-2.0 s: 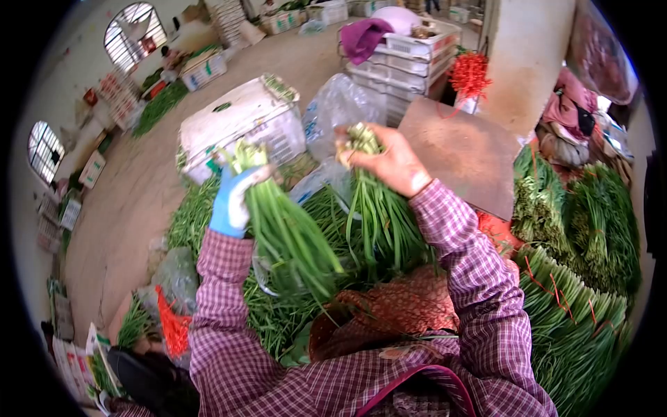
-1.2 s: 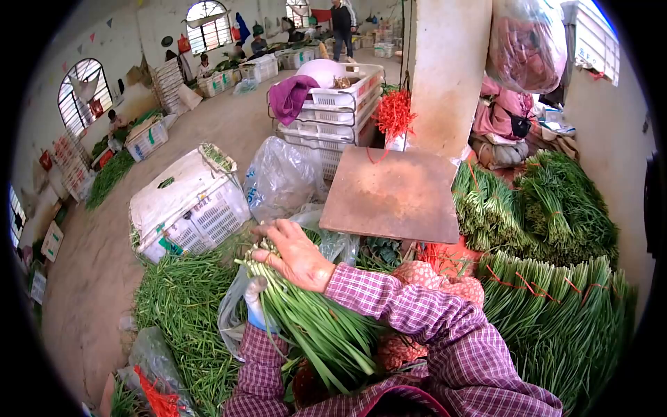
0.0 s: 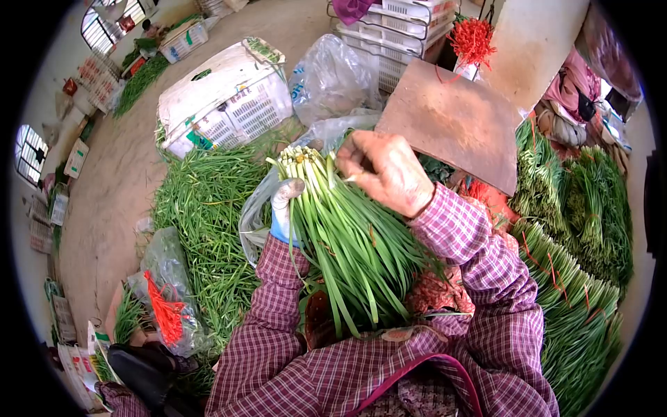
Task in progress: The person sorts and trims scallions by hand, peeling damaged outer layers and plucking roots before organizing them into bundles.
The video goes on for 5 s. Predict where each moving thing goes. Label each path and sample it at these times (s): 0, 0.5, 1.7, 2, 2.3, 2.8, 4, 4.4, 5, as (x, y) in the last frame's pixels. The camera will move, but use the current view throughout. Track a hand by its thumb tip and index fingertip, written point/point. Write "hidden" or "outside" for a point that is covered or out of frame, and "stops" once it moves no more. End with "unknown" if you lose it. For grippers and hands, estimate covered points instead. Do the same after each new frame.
bunch of trimmed scallions: (346, 231) (339, 234) (326, 234) (327, 234) (331, 234) (337, 233) (340, 243) (336, 242) (328, 246)
left hand: (298, 182)/(316, 152) (280, 186)/(306, 154) (276, 183)/(309, 158) (275, 187)/(299, 153) (275, 190)/(300, 153) (272, 189)/(307, 151) (284, 202)/(311, 155) (274, 205)/(304, 167) (267, 189)/(289, 141)
right hand: (346, 166)/(352, 158) (409, 105)/(409, 85) (350, 226)/(362, 215) (351, 222)/(358, 215) (361, 213)/(360, 221) (369, 200)/(365, 211) (360, 91)/(365, 99) (386, 67)/(388, 76) (352, 235)/(352, 239)

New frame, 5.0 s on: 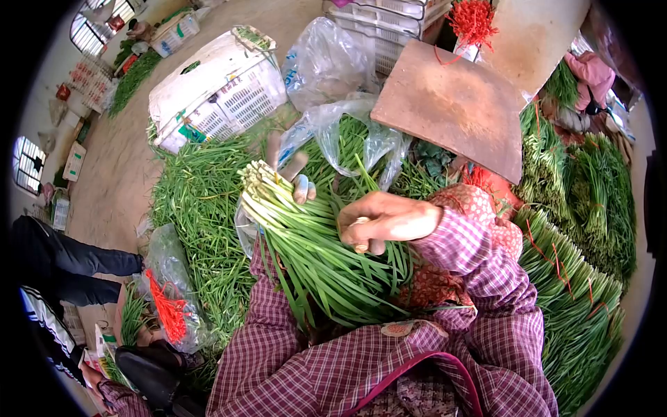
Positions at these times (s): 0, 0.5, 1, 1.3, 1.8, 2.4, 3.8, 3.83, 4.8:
bunch of trimmed scallions: (321, 245) (325, 252) (318, 249) (320, 245) (318, 245) (320, 240) (335, 237) (335, 238) (285, 147)
left hand: (253, 187)/(275, 134) (259, 199)/(276, 181) (253, 200)/(272, 178) (244, 215)/(275, 157) (245, 214)/(273, 166) (255, 211)/(284, 170) (298, 183)/(313, 147) (299, 182)/(314, 149) (267, 66)/(266, 54)
right hand: (344, 235)/(345, 238) (406, 166)/(431, 155) (336, 183)/(341, 157) (359, 213)/(345, 180) (362, 210)/(358, 185) (325, 188)/(326, 180) (320, 197)/(339, 214) (321, 196)/(337, 214) (319, 145)/(325, 137)

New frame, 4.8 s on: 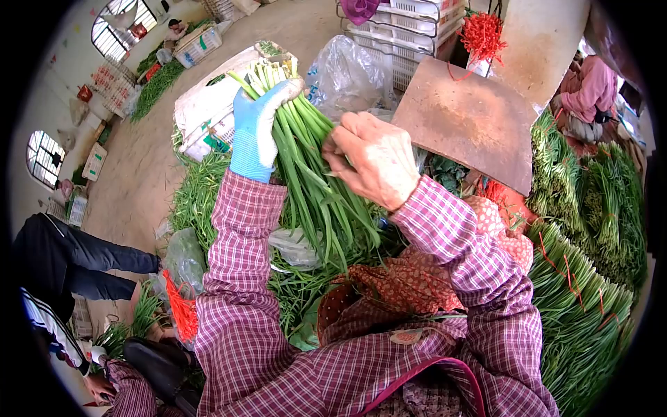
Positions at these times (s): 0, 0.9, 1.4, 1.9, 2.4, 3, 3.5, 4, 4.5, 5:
bunch of trimmed scallions: (307, 156) (308, 146) (320, 166) (338, 173) (323, 151) (328, 144) (355, 135) (335, 138) (450, 126) (339, 155)
left hand: (292, 84)/(291, 73) (323, 74)/(301, 54) (318, 60)/(312, 56) (323, 61)/(332, 57) (293, 36)/(304, 37) (321, 26)/(321, 28) (365, 46)/(348, 33) (463, 141)/(472, 104) (470, 151)/(468, 112) (325, 93)/(306, 60)
right hand: (337, 155)/(342, 147) (353, 116)/(348, 139) (326, 134)/(328, 121) (334, 108)/(345, 100) (349, 158)/(351, 158) (330, 99)/(344, 73) (383, 54)/(385, 50) (428, 153)/(419, 144) (378, 215)/(398, 152) (506, 226)/(504, 218)

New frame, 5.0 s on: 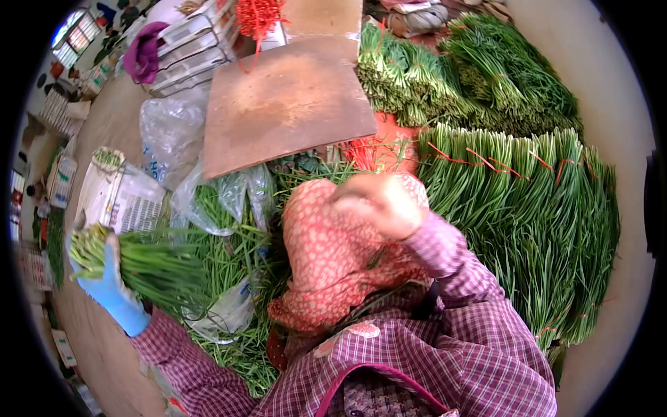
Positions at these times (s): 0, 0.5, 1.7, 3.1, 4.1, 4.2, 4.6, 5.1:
bunch of trimmed scallions: (151, 266) (227, 219) (151, 244) (107, 274) outside (274, 26) (270, 91) (260, 91)
red tie string: hidden (370, 162) (339, 26) (227, 73) stops
left hand: (105, 233)/(79, 218) (192, 202)/(170, 190) (77, 241)/(75, 224) (49, 266)/(40, 245) outside (225, 25)/(237, 12) (184, 116)/(195, 105) (252, 140)/(232, 106)
right hand: (340, 210)/(337, 199) (375, 166)/(378, 167) (339, 49)/(338, 43) (148, 256)/(157, 245) (295, 10)/outside (317, 41)/(289, 3) (278, 126)/(256, 87) (275, 142)/(260, 92)

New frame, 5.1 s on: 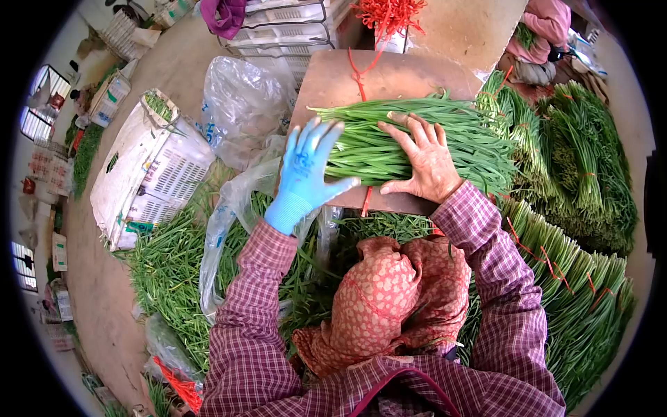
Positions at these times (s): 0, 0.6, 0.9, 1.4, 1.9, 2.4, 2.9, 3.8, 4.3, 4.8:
left hand: (352, 176)/(341, 126) (333, 152)/(338, 143) (305, 143)/(302, 140) (231, 103)/(227, 89) (302, 191)/(300, 184) (345, 140)/(344, 135) (180, 173)/(186, 153) (97, 287)/(103, 284) (287, 361)/(280, 347) (281, 328)/(272, 322)
right hand: (381, 194)/(384, 123) (384, 190)/(379, 148) (382, 185)/(377, 139) (383, 174)/(375, 137) (386, 125)/(388, 109) (385, 126)/(386, 111) (385, 127)/(388, 111) (380, 166)/(390, 154) (358, 136)/(356, 106) (296, 303)/(289, 281)

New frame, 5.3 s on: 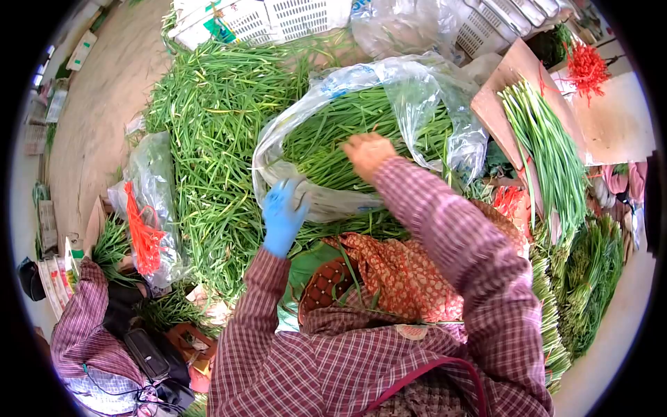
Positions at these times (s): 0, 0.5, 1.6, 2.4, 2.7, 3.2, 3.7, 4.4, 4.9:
bunch of untrimmed scallions: (339, 162) (340, 174) (361, 158) (587, 150) (530, 140) (480, 156) (438, 161) (381, 155) (413, 195)
left hand: (313, 198)/(303, 184) (307, 230)/(299, 216) (386, 206)/(372, 163) (513, 246)/(548, 88) (452, 197)/(456, 119) (398, 166)/(430, 111) (341, 156)/(391, 110) (280, 162)/(333, 117) (339, 165)/(410, 157)
right hand: (362, 161)/(353, 146) (357, 179)/(336, 157) (381, 179)/(380, 132) (560, 178)/(562, 120) (529, 191)/(515, 130) (556, 171)/(546, 163) (483, 190)/(515, 162) (509, 197)/(521, 190) (454, 154)/(440, 129)

